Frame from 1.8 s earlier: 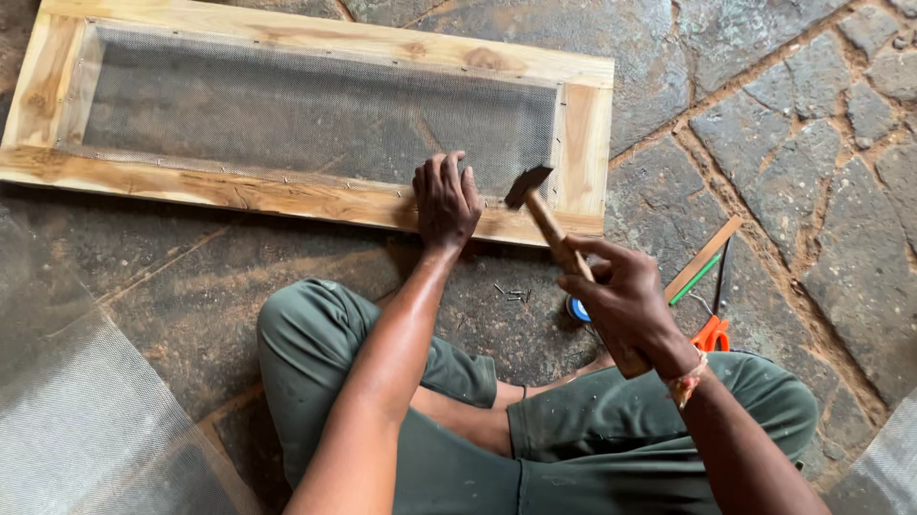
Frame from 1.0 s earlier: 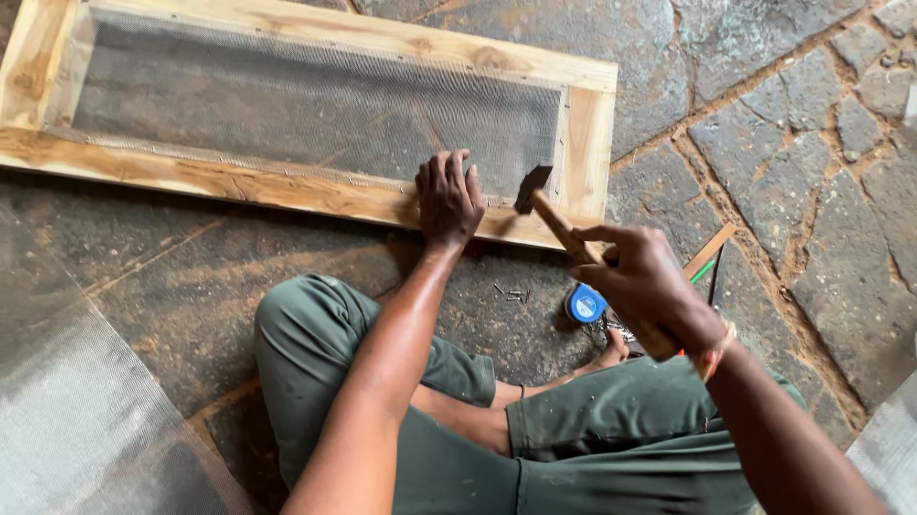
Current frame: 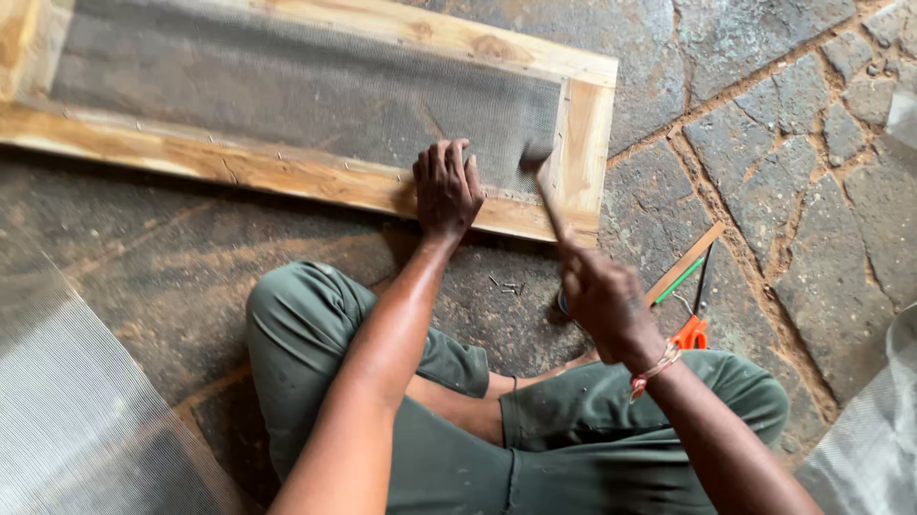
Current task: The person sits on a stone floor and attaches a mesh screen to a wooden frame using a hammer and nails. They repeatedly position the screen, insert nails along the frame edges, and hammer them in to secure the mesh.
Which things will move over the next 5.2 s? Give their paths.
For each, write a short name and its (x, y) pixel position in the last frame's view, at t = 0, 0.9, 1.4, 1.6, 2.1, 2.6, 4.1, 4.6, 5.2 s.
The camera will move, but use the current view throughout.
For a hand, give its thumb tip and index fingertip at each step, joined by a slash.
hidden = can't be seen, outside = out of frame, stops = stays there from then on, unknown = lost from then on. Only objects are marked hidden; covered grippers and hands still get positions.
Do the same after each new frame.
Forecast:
wooden frame with mesh screen: (307, 92) (316, 98) (342, 85) (342, 84) (344, 100) (443, 173) (419, 138) (453, 33) (456, 117)
hammer with wooden handle: (567, 246) (640, 254) (621, 256) stops
left hand: (471, 157)/(462, 142) (464, 155)/(449, 139) (381, 167)/(367, 183) (388, 164)/(376, 177) (339, 166)/(345, 174) (337, 219)/(333, 211) (285, 140)/(275, 144) (336, 123)/(325, 135) (368, 147)/(347, 149)
right hand: (566, 265)/(561, 237) (635, 256)/(648, 242) (606, 224)/(633, 208) (566, 195)/(605, 191) (610, 188)/(599, 204) (616, 250)/(607, 242) (570, 314)/(575, 291) (457, 245)/(448, 247) (540, 290)/(540, 281)

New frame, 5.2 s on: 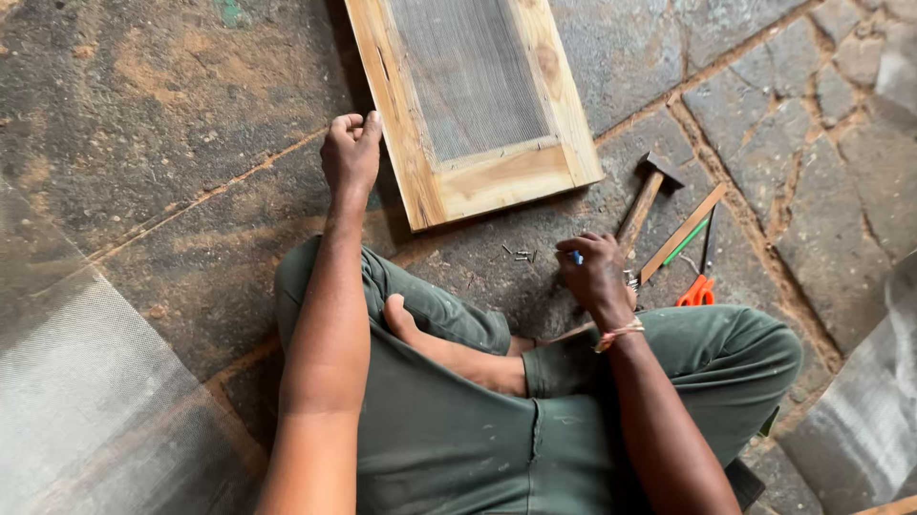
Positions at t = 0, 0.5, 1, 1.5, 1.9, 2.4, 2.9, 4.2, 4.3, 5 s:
wooden frame with mesh screen: (466, 79) (468, 87) (474, 82) (474, 82) (469, 66) (473, 40) stops
hammer with wooden handle: (640, 212) (640, 212) (640, 212) (640, 212) (640, 212) (640, 212) (642, 216) (559, 143) (559, 139) (552, 147)
small metal nail: hidden hidden (517, 249) hidden hidden hidden (455, 178) stops
left hand: (378, 115)/(358, 120) (408, 154)/(375, 138) (519, 236)/(520, 229) (484, 188)/(483, 192) (393, 157)/(389, 164) (436, 160)/(430, 160) (456, 176)/(452, 177) stops
right hand: (560, 252)/(559, 244) (527, 258)/(533, 256) (527, 243)/(536, 240) (540, 207)/(558, 193) (557, 195)/(588, 185) (596, 204)/(623, 202) (630, 212)/(661, 207) (517, 150)/(506, 130) (516, 148)/(503, 126) (513, 147)/(503, 134)

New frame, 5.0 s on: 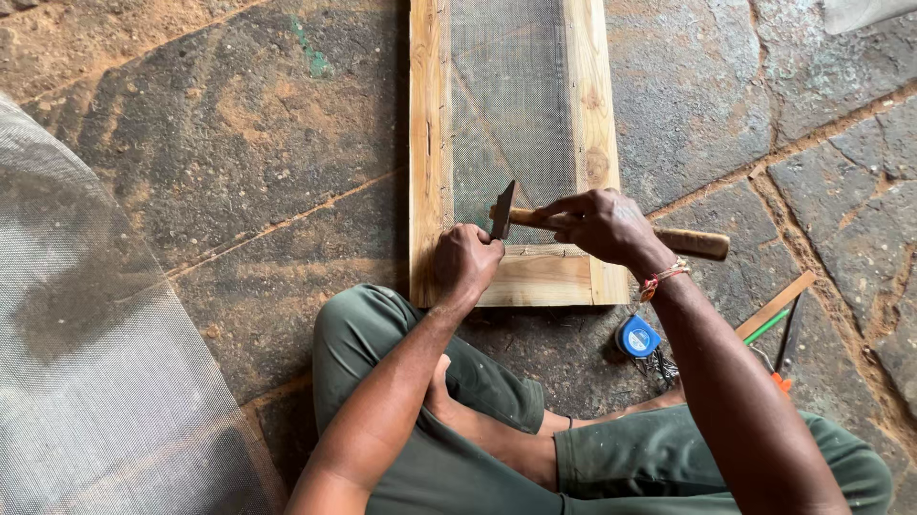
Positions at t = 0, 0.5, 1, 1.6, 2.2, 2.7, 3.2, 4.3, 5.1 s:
hammer with wooden handle: (595, 229) (604, 240) (621, 300) (631, 312) (669, 322) (666, 317) (667, 325) (655, 326) (625, 306)
left hand: (497, 242)/(491, 248) (499, 242)/(493, 227) (495, 234)/(493, 242) (502, 234)/(503, 239) (510, 232)/(505, 232) (509, 228)/(512, 232) (515, 231)/(510, 232) (510, 238)/(508, 230) (518, 229)/(508, 226)
right hand: (553, 224)/(545, 210) (572, 225)/(564, 206) (591, 283)/(591, 258) (593, 295)/(596, 268) (598, 295)/(599, 266) (601, 296)/(601, 267) (597, 297)/(601, 269) (590, 300)/(593, 267) (589, 298)/(596, 284)

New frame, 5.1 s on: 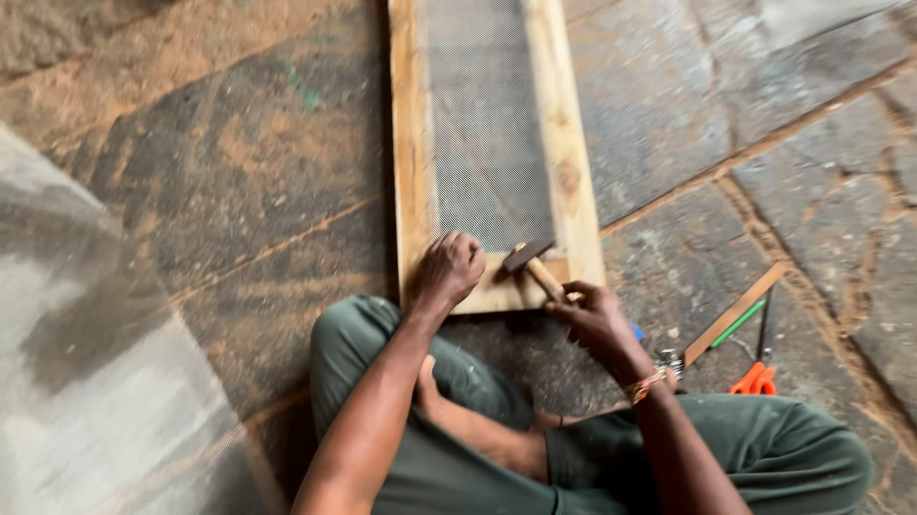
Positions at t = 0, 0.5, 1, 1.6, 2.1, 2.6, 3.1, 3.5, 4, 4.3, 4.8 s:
wooden frame with mesh screen: (487, 129) (487, 129) (487, 129) (487, 129) (463, 146) (451, 163) (455, 163) (455, 164) (454, 168) (454, 166) (460, 157)
hammer with wooden handle: (570, 303) (541, 288) (543, 297) (545, 298) (549, 300) (526, 299) (524, 303) (539, 282) (531, 272) (520, 288) (530, 297)
left hand: (479, 250)/(470, 249) (470, 257)/(464, 255) (468, 261)/(464, 255) (474, 264)/(465, 260) (410, 222)/(387, 218) (414, 220)/(389, 216) (419, 220)/(392, 218) stops
right hand: (550, 309)/(557, 297) (532, 290)/(534, 261) (525, 295)/(519, 266) (529, 300)/(526, 266) (545, 307)/(551, 262) (527, 302)/(524, 267) (529, 305)/(528, 267) (535, 293)/(530, 260) (534, 291)/(523, 256) (529, 311)/(519, 277) (535, 313)/(524, 284)

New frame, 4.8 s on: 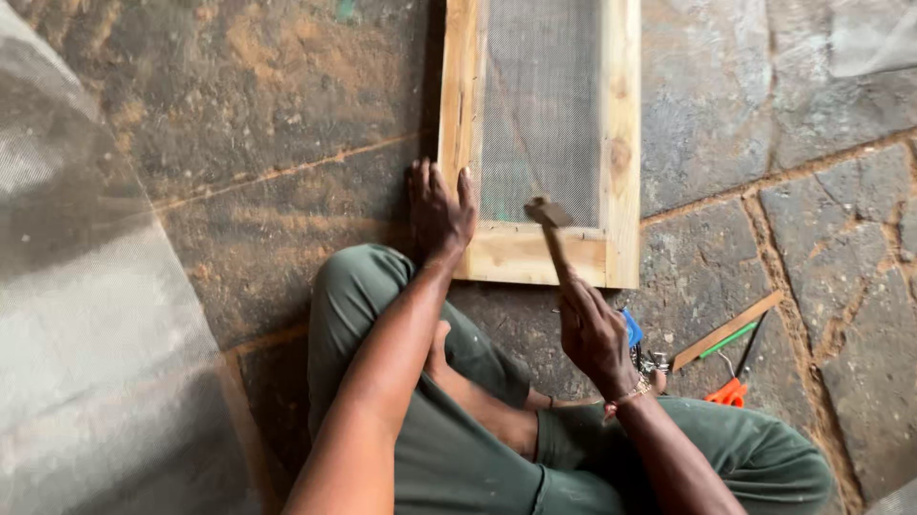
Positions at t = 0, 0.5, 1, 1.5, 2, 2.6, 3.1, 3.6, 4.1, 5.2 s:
wooden frame with mesh screen: (540, 117) (546, 125) (546, 125) (542, 79) (574, 62) (335, 191) (422, 202) (526, 99) (442, 93) (538, 139)
hammer with wooden handle: (573, 286) (661, 296) (662, 302) (644, 306) stops
left hand: (464, 171)/(427, 160) (530, 281)/(531, 204) (469, 256)/(492, 181) (425, 186)/(357, 164) (362, 155)/(372, 161) (170, 366)/(187, 334) (30, 354)/(115, 323) (230, 164)/(257, 159) (381, 159)/(400, 151) (432, 152)/(420, 140)
right hand: (561, 299)/(560, 268) (653, 287)/(677, 270) (661, 306)/(681, 293) (539, 269)/(585, 244) (580, 267)/(570, 267) (526, 238)/(510, 247) (585, 199)/(569, 194) (541, 174)/(534, 175) (511, 216)/(502, 205) (589, 380)/(577, 356)

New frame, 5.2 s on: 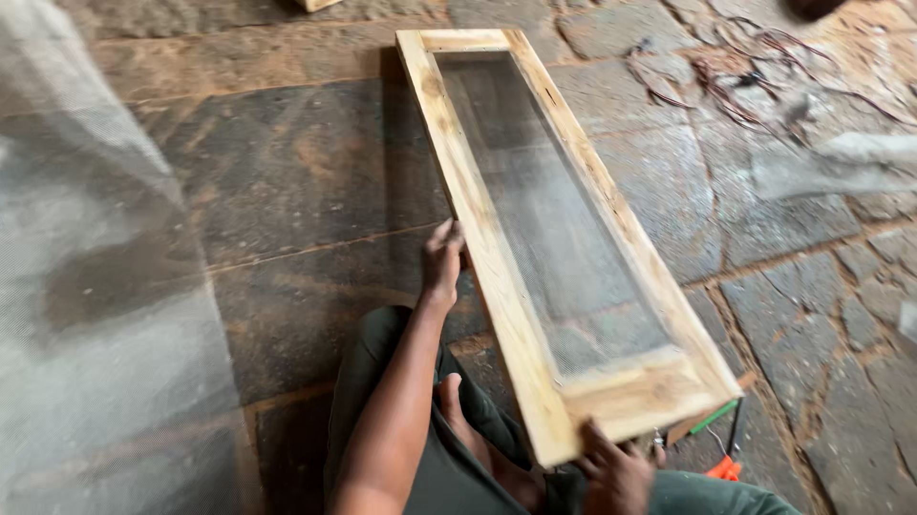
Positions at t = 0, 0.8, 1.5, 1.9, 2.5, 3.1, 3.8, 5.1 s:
wooden frame with mesh screen: (542, 212) (489, 175) (499, 206) (496, 213) (486, 224) (490, 221) (498, 202) (467, 245)
left hand: (455, 225)/(444, 218) (503, 247)/(500, 221) (448, 239)/(408, 224) (445, 232)/(414, 227) (447, 225)/(412, 210) (503, 270)/(500, 264) (453, 276)/(452, 278) (502, 298)/(498, 301)
right hand: (609, 437)/(594, 413) (557, 344)/(563, 337) (587, 303)/(599, 302) (575, 303)/(584, 318) (569, 364)/(567, 355) (568, 355)/(569, 350) (556, 344)/(590, 317) (523, 311)/(530, 301)

